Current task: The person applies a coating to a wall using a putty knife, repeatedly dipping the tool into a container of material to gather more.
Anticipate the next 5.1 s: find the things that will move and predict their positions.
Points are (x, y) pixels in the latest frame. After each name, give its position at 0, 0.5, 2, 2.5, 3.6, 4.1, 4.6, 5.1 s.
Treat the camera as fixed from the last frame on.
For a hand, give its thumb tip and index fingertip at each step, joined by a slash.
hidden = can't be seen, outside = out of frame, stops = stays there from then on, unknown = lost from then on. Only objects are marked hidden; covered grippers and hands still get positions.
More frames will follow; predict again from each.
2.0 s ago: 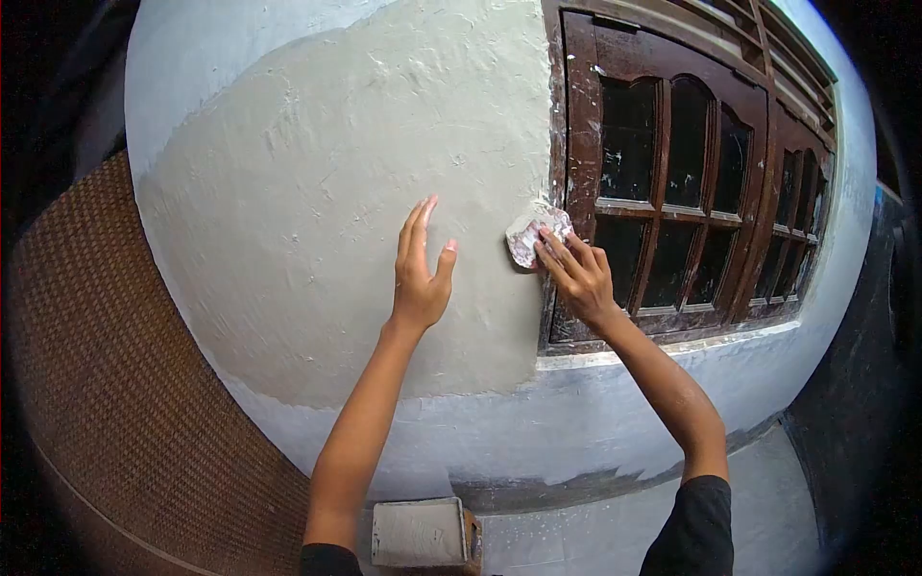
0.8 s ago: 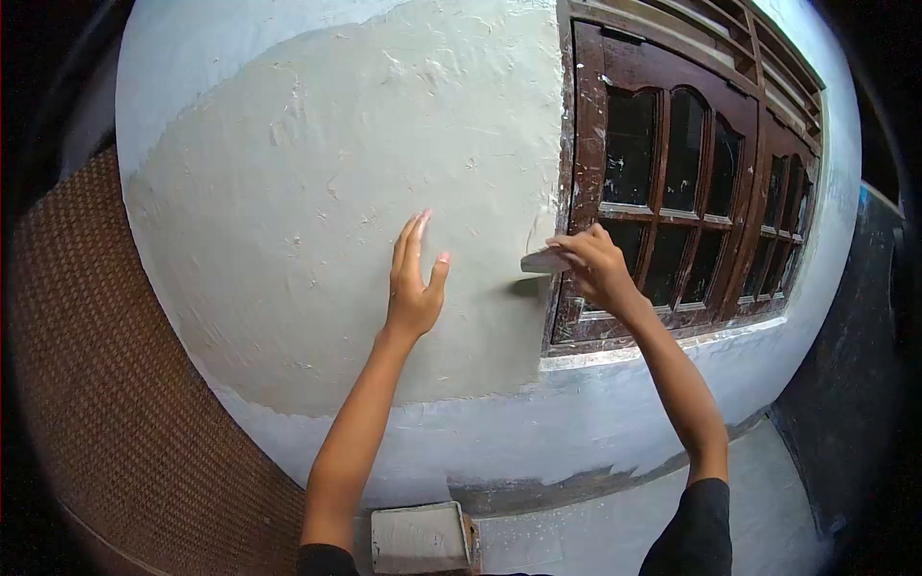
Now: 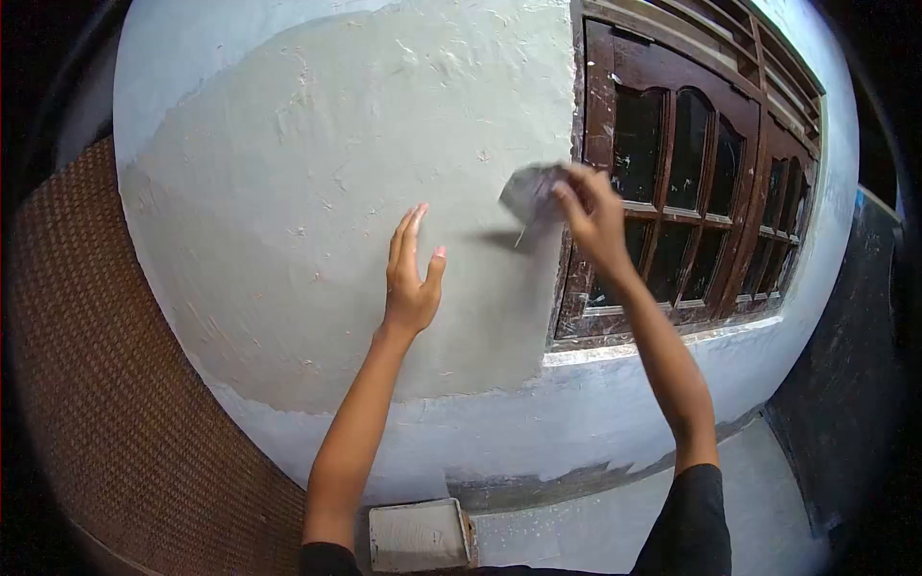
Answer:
red plastic putty knife: (536, 193) (558, 186) (582, 244) (601, 249) (577, 202) (581, 125) (514, 259) (524, 281)
right hand: (557, 191)/(560, 166) (579, 183)/(586, 164) (598, 243)/(604, 232) (616, 250)/(621, 241) (595, 199)/(600, 183) (598, 117)/(603, 99) (534, 250)/(534, 231) (541, 275)/(543, 257)

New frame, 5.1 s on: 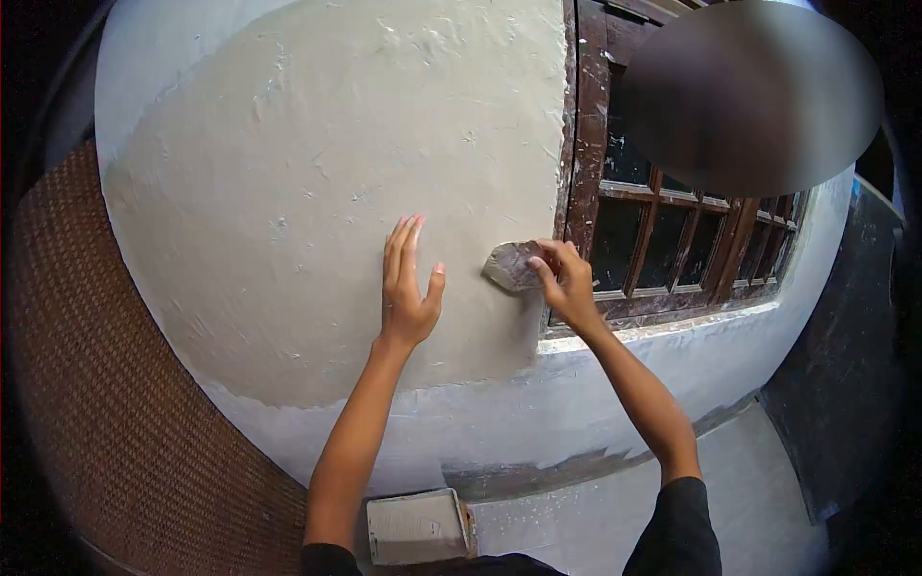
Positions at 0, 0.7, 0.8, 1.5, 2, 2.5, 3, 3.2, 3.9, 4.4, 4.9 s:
red plastic putty knife: (516, 266) (591, 215) (575, 222) (524, 264) (595, 70) (546, 250) (532, 271) (593, 232) (558, 224) (601, 183) (535, 300)
right hand: (534, 261)/(536, 241) (601, 217)/(608, 204) (590, 225)/(596, 210) (542, 249)/(532, 233) (612, 67)/(615, 50) (565, 243)/(568, 229) (555, 265)/(559, 251) (605, 237)/(608, 226) (581, 223)/(582, 209) (615, 186)/(619, 171) (554, 295)/(558, 283)

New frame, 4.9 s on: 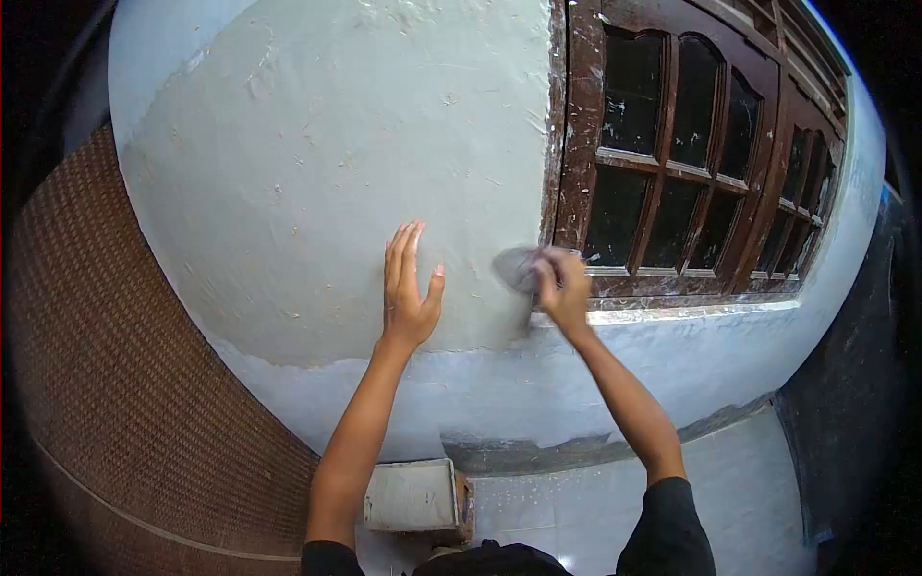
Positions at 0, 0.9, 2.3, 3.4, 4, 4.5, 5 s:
red plastic putty knife: (521, 269) (496, 300) (413, 490) (394, 516) (419, 513) (411, 494) (398, 400)
right hand: (542, 265)/(546, 253) (518, 297)/(522, 284) (415, 487)/(415, 483) (397, 515)/(393, 511) (414, 512)/(416, 509) (415, 485)/(411, 482) (405, 409)/(409, 391)

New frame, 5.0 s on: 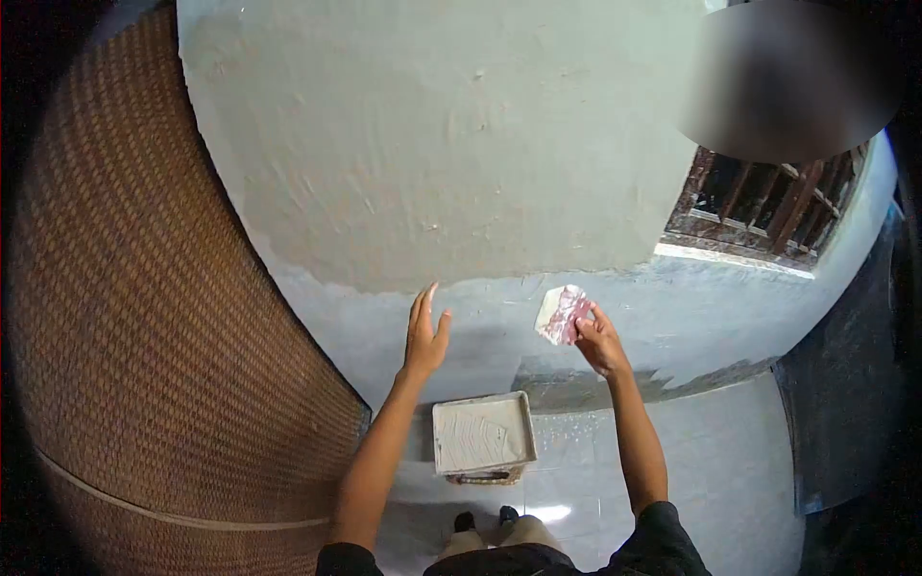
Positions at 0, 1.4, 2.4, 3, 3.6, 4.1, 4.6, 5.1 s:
red plastic putty knife: (563, 314) (621, 251) (601, 283) (623, 266) (630, 247) (639, 252) (640, 261) (632, 265)
left hand: (447, 313)/(433, 285) (597, 196)/(586, 159) (583, 215)/(577, 176) unknown
right hand: (576, 321)/(572, 304) (614, 272)/(623, 252) (600, 303)/(602, 287) (636, 275)/(634, 263) (648, 249)/(648, 237) (651, 255)/(655, 246) (649, 267)/(653, 257) (645, 270)/(649, 262)

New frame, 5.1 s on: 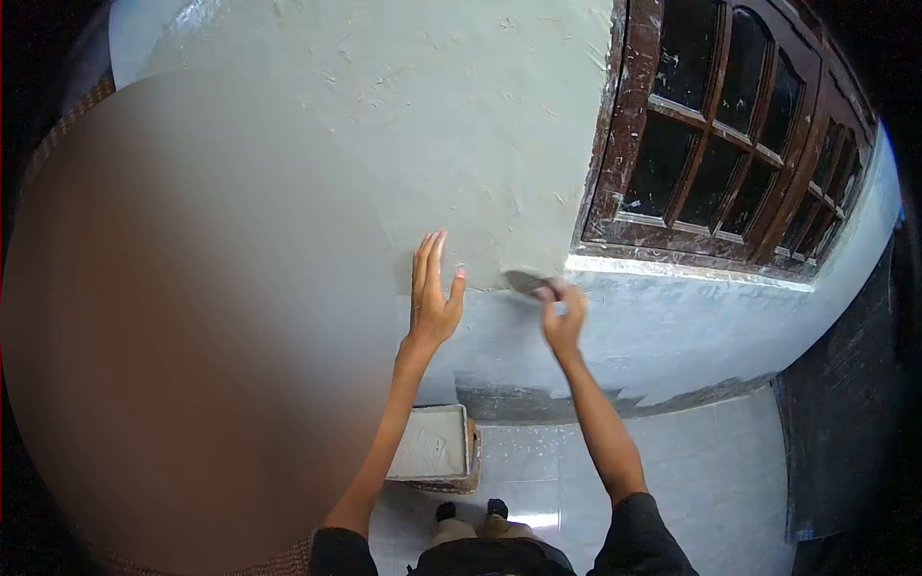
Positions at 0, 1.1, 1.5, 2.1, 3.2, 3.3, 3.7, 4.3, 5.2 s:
red plastic putty knife: (532, 284) (574, 245) (584, 204) (589, 255) (556, 284) (588, 277) (593, 281) (584, 285) (581, 282)
left hand: (459, 271)/(441, 232) (461, 269)/(441, 230) (465, 262)/(447, 222) (462, 267)/(445, 229) (464, 287)/(448, 253) unknown
right hand: (550, 290)/(556, 280) (581, 252)/(590, 240) (592, 212)/(602, 202) (594, 262)/(602, 254) (583, 289)/(591, 280) (593, 284)/(601, 276) (594, 286)/(601, 278) (588, 291)/(596, 282) (584, 290)/(591, 280)

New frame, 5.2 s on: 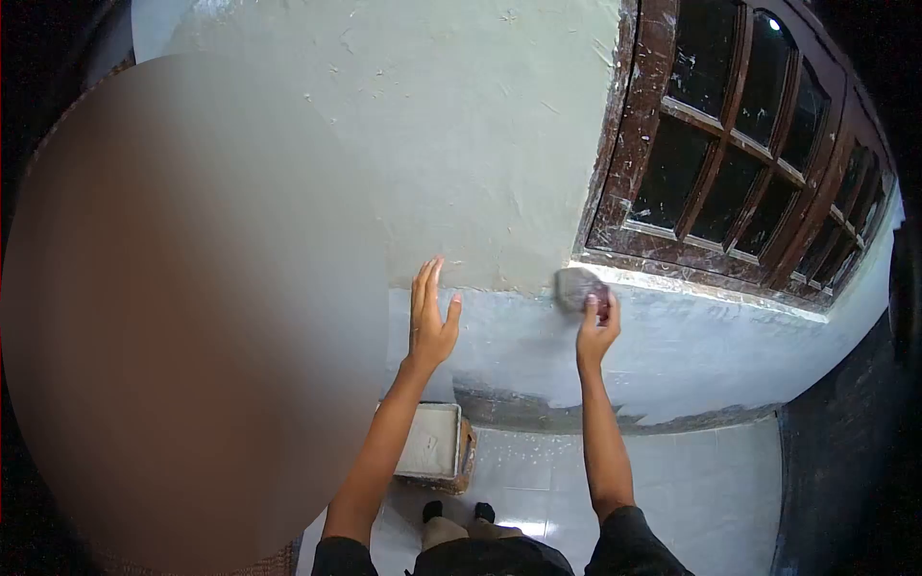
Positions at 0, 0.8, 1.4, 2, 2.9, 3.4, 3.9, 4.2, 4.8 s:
red plastic putty knife: (582, 291) (545, 294) (448, 390) (404, 416) (376, 459) (379, 457) (397, 457) (415, 462) (398, 409)
left hand: (455, 296)/(440, 260) (393, 311)/(376, 276) (307, 383)/(299, 362) (350, 473)/(344, 463) (361, 475)/(355, 467) (359, 483)/(352, 474) (355, 482)/(349, 473) (353, 476)/(348, 467) (351, 417)/(347, 399)
right hand: (584, 299)/(593, 289) (569, 300)/(577, 292) (455, 397)/(464, 390) (400, 417)/(400, 412) (381, 459)/(374, 456) (382, 453)/(378, 450) (399, 449)/(395, 449) (413, 456)/(414, 456) (405, 406)/(400, 401)

